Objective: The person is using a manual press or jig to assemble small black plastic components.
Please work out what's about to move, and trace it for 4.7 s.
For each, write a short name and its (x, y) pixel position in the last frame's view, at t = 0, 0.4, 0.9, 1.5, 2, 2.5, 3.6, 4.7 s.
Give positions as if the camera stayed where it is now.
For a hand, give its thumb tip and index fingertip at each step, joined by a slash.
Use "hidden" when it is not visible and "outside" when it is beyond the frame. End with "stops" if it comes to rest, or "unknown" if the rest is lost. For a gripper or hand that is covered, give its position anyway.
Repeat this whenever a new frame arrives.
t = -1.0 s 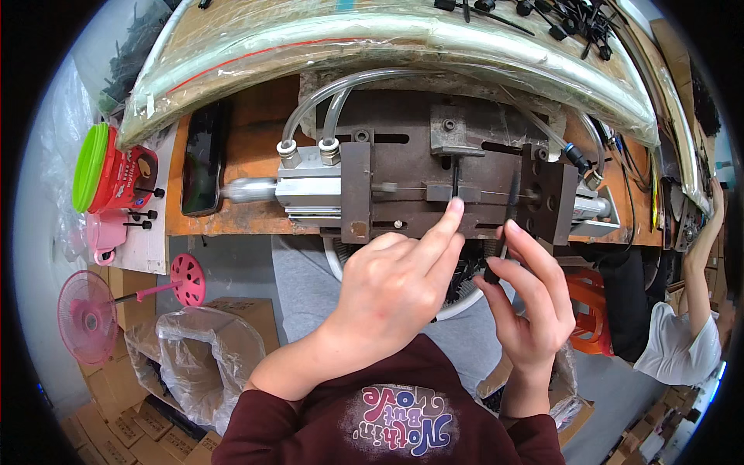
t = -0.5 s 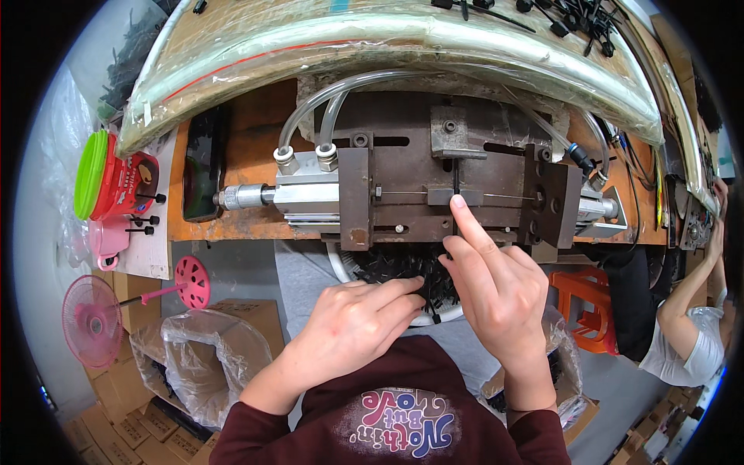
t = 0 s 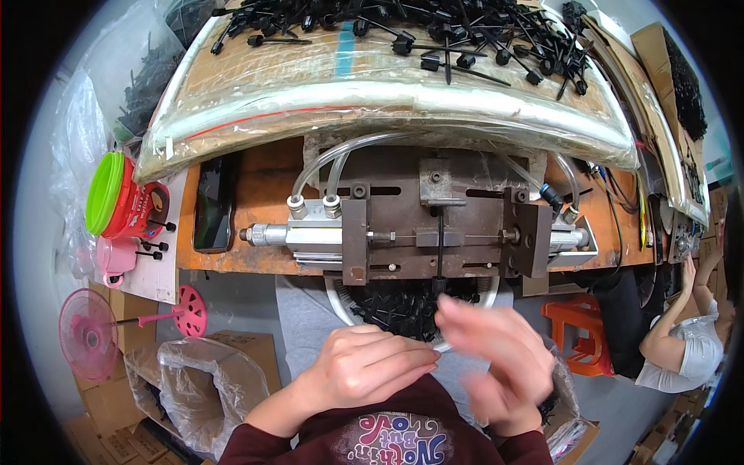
small bunch of black plastic stem parts: (459, 66) (459, 66) (459, 66) (459, 66) (440, 65) outside (511, 294) (547, 294)
black plastic stem part: hidden hidden hidden hidden hidden hidden (467, 334) (445, 226)
left hand: (425, 365)/(429, 354) (439, 389)/(447, 379) (443, 381)/(451, 375) (435, 371)/(438, 366) (433, 372)/(432, 365) (435, 374)/(434, 366) (434, 370)/(449, 341) (435, 298)/(442, 278)
right hand: (441, 375)/(449, 337) (386, 463)/(380, 442) (382, 450)/(368, 444) (507, 107)/(489, 73) (470, 64)/(446, 51) (485, 22)/outside (506, 290)/(492, 245) (550, 286)/(549, 253)

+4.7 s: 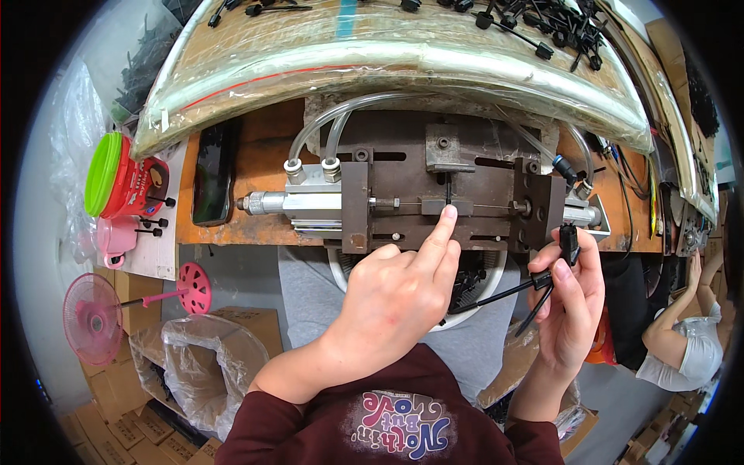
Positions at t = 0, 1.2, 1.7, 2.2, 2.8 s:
small bunch of black plastic stem parts: (556, 270) (547, 276) (509, 299) (565, 270) (533, 309)
black plastic stem part: (506, 294) (449, 198) (448, 216) hidden hidden
black plastic stem part: hidden hidden (498, 292) (454, 252) (449, 199)
left hand: (438, 271)/(445, 250) (439, 271)/(448, 245) (480, 316)/(486, 272) (425, 309)/(441, 268) (437, 270)/(446, 250)
right hand: (559, 262)/(558, 227) (544, 277)/(542, 246) (490, 307)/(494, 278) (569, 284)/(574, 253) (506, 332)/(539, 303)

